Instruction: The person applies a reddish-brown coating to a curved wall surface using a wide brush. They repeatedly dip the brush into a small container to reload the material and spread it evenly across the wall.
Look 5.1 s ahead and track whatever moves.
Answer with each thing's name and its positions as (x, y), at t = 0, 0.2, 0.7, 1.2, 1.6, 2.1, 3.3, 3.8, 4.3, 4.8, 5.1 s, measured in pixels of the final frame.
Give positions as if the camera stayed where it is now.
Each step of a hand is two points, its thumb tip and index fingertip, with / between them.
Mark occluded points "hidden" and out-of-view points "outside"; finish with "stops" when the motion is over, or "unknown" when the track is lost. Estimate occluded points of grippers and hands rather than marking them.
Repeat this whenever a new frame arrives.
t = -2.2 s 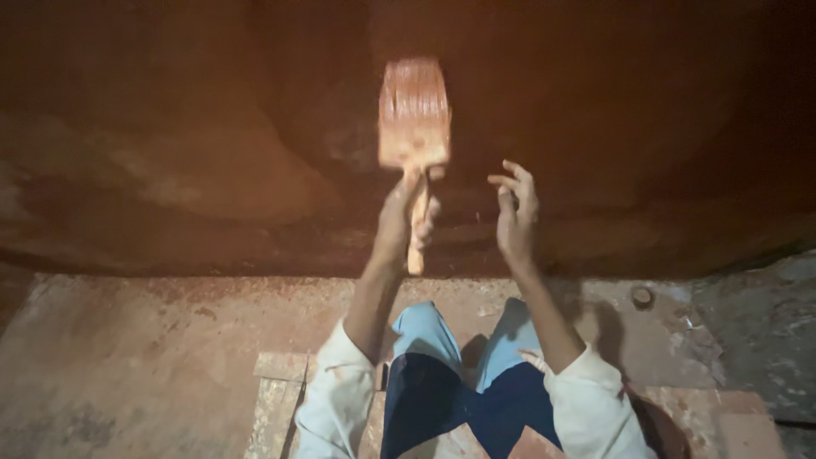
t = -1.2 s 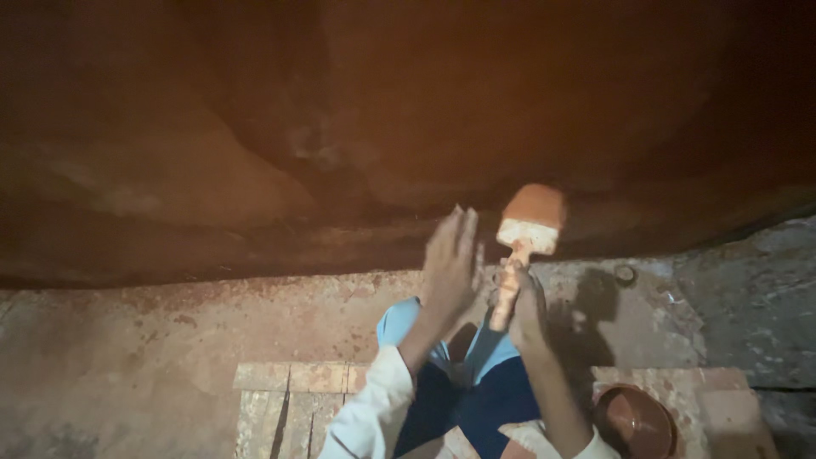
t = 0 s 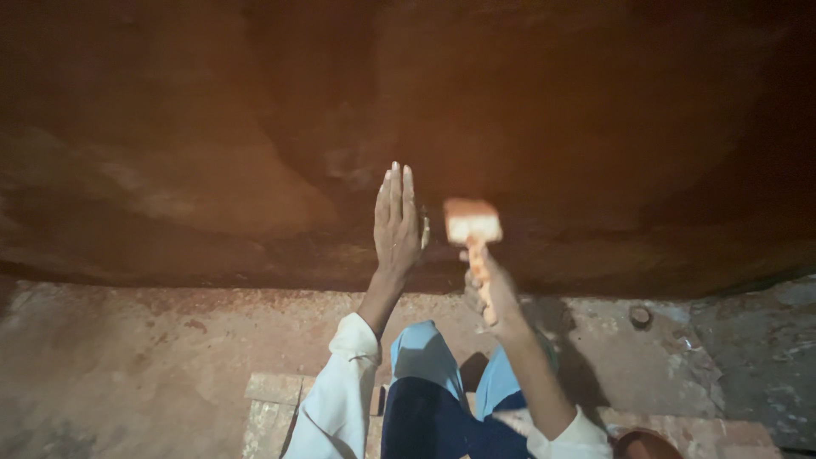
wide paintbrush with wooden handle: (474, 235) (487, 190) (621, 216) (474, 220) (637, 193) (725, 396) (673, 424) (688, 423) (687, 420) (680, 432) (686, 423)
left hand: (421, 213)/(404, 167) (421, 217)/(403, 173) (417, 207)/(393, 171) (414, 205)/(388, 170) (413, 219)/(398, 174) (566, 321)/(565, 314) (615, 400)/(615, 388) (606, 403)/(601, 386) (601, 403)/(594, 388) (604, 408)/(599, 389) (637, 410)/(629, 375)
right hand: (487, 248)/(465, 257) (513, 219)/(472, 233) (628, 223)/(605, 237) (484, 238)/(472, 250) (643, 211)/(613, 219) (754, 458)/(758, 416) (693, 453)/(693, 445) (710, 451)/(716, 424) (662, 438)/(667, 417) (699, 450)/(685, 457) (689, 436)/(676, 442)

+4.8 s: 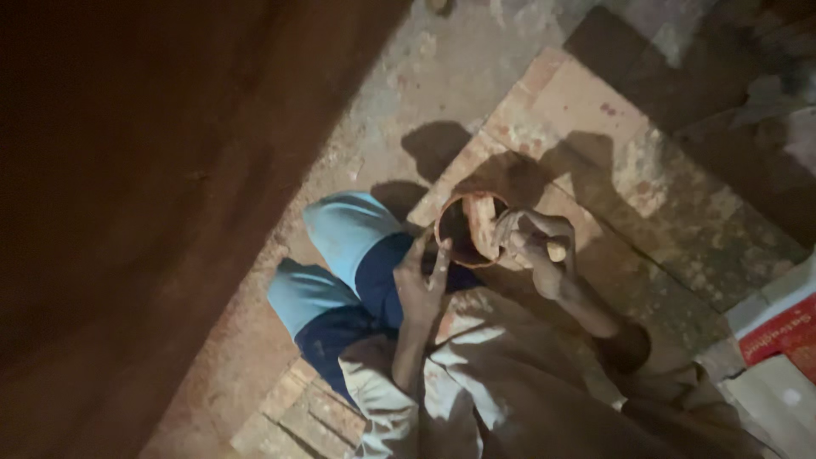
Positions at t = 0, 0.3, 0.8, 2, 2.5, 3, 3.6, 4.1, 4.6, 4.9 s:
wide paintbrush with wooden handle: (491, 227) (478, 229) (487, 244) (582, 229) (602, 237) (585, 238) (597, 258) (451, 152) outside outside
left hand: (445, 242)/(433, 223) (449, 241)/(423, 207) (433, 250)/(421, 209) (455, 232)/(445, 215) (470, 227)/(460, 215) (465, 225)/(457, 213) (469, 232)/(462, 221) (230, 240)/(161, 229) outside outside
right hand: (514, 232)/(513, 244) (483, 248)/(484, 256) (494, 243)/(487, 252) (664, 270)/(665, 237) (666, 284)/(638, 264) (643, 274)/(632, 270) (613, 265)/(605, 276) (443, 179)/(423, 177) (3, 236)/(35, 225) (4, 365)/(56, 352)

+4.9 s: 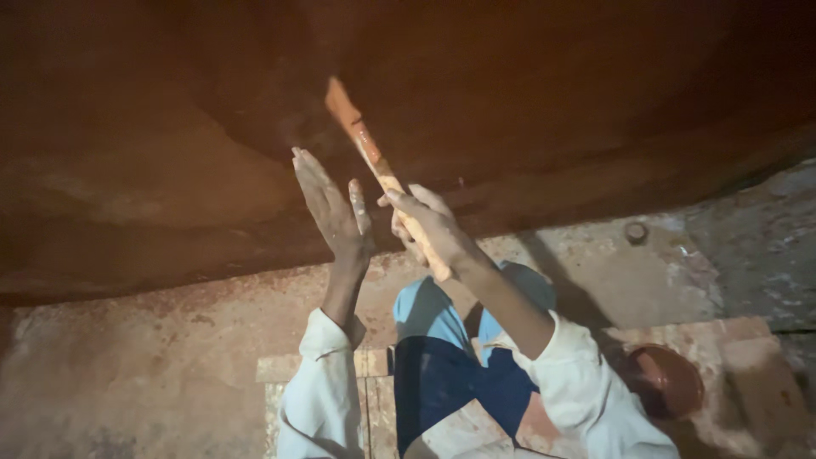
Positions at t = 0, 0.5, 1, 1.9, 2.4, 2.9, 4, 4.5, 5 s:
wide paintbrush with wooden handle: (376, 162) (617, 128) (399, 192) (472, 152) (509, 132) (494, 159) (476, 167) (482, 148) (498, 148)
left hand: (353, 182)/(306, 155) (386, 172)/(352, 139) (388, 185)/(353, 158) (391, 187)/(361, 160) (387, 187)/(356, 160) (392, 181)/(365, 151) stops
right hand: (397, 192)/(386, 207) (619, 158)/(594, 169) (425, 209)/(416, 205) (471, 165)/(465, 171) (521, 147)/(498, 149) (490, 170)/(481, 174) (474, 182)/(463, 182) (492, 163)/(471, 163) (500, 159)/(486, 162)

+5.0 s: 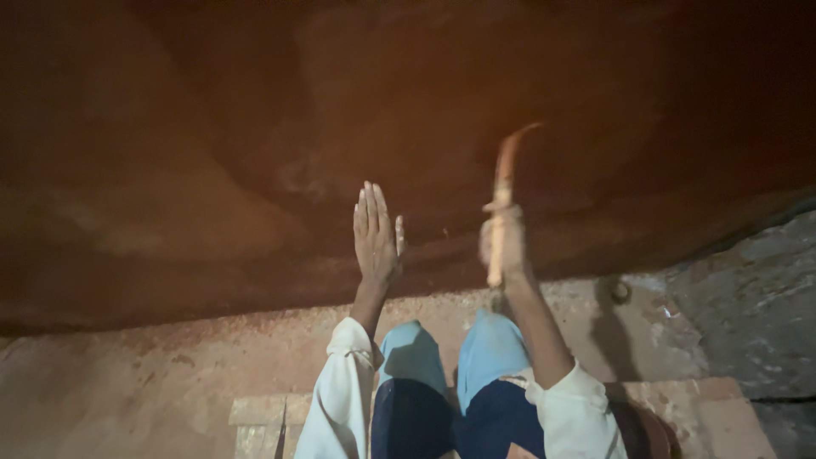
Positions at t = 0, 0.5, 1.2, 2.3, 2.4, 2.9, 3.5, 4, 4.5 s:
wide paintbrush with wooden handle: (502, 196) (507, 194) (466, 188) (464, 247) (469, 239) (462, 154) (431, 193) (415, 203) (403, 188)
left hand: (399, 217)/(376, 186) (397, 216)/(374, 185) (380, 213)/(355, 183) (393, 215)/(370, 184) (394, 214)/(370, 184) (392, 211)/(368, 180) (382, 216)/(358, 185) (375, 217)/(350, 188) (371, 222)/(345, 194)
right hand: (504, 207)/(491, 208) (516, 206)/(504, 216) (477, 202)/(461, 214) (457, 265)/(477, 252) (458, 254)/(477, 244) (447, 191)/(463, 173) (421, 213)/(433, 213) (402, 225)/(418, 217) (393, 208)/(403, 212)

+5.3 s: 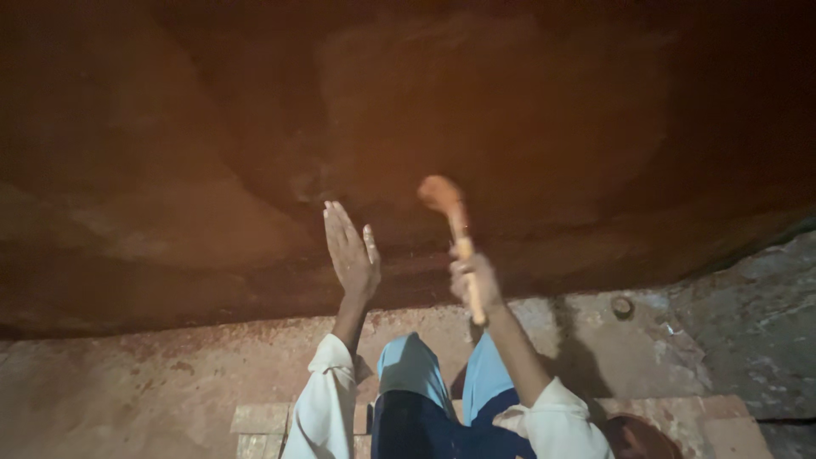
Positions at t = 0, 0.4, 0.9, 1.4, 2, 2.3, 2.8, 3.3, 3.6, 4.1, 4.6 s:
wide paintbrush with wooden handle: (458, 232) (550, 213) (482, 196) (485, 205) (560, 211) (462, 226) (481, 270) (521, 111) (458, 217) (440, 182) (411, 249)
left hand: (366, 225)/(335, 201) (372, 224)/(342, 199) (373, 225)/(342, 200) (373, 225)/(343, 199) (372, 226)/(343, 199) (374, 228)/(345, 202) (384, 233)/(355, 206) (388, 224)/(359, 196) (387, 220)/(360, 191) (379, 224)/(353, 196) (368, 230)/(341, 202)
right hand: (462, 262)/(455, 252) (532, 223)/(534, 228) (486, 218)/(476, 212) (486, 224)/(483, 227) (538, 218)/(532, 227) (465, 243)/(462, 248) (474, 276)/(470, 281) (536, 172)/(531, 138) (462, 255)/(461, 240) (447, 225)/(444, 204) (410, 277)/(405, 272)

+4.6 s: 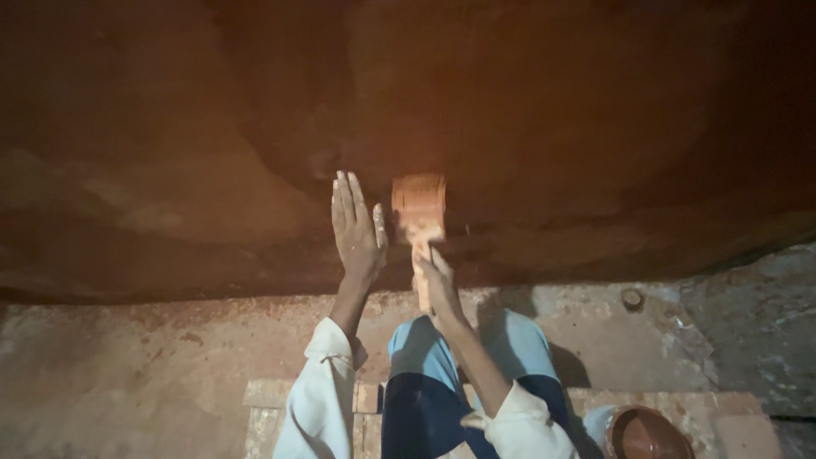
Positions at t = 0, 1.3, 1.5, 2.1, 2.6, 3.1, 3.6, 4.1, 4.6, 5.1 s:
wide paintbrush with wooden handle: (420, 229) (451, 233) (552, 206) (412, 220) (601, 134) (474, 254) (498, 119) (448, 229) (438, 163) (416, 186)
left hand: (377, 208)/(350, 178) (383, 216)/(357, 187) (382, 214)/(357, 184) (374, 213)/(348, 185) (401, 210)/(379, 178) (405, 218)/(384, 187) (409, 208)/(388, 176) (406, 204)/(389, 170) (394, 200)/(376, 168) (373, 211)/(350, 183)
right hand: (418, 258)/(413, 253) (448, 282)/(464, 234) (528, 247)/(559, 209) (430, 270)/(440, 222) (554, 211)/(606, 159) (481, 296)/(481, 261) (486, 194)/(503, 142) (441, 270)/(450, 235) (422, 222)/(438, 178) (404, 230)/(413, 187)

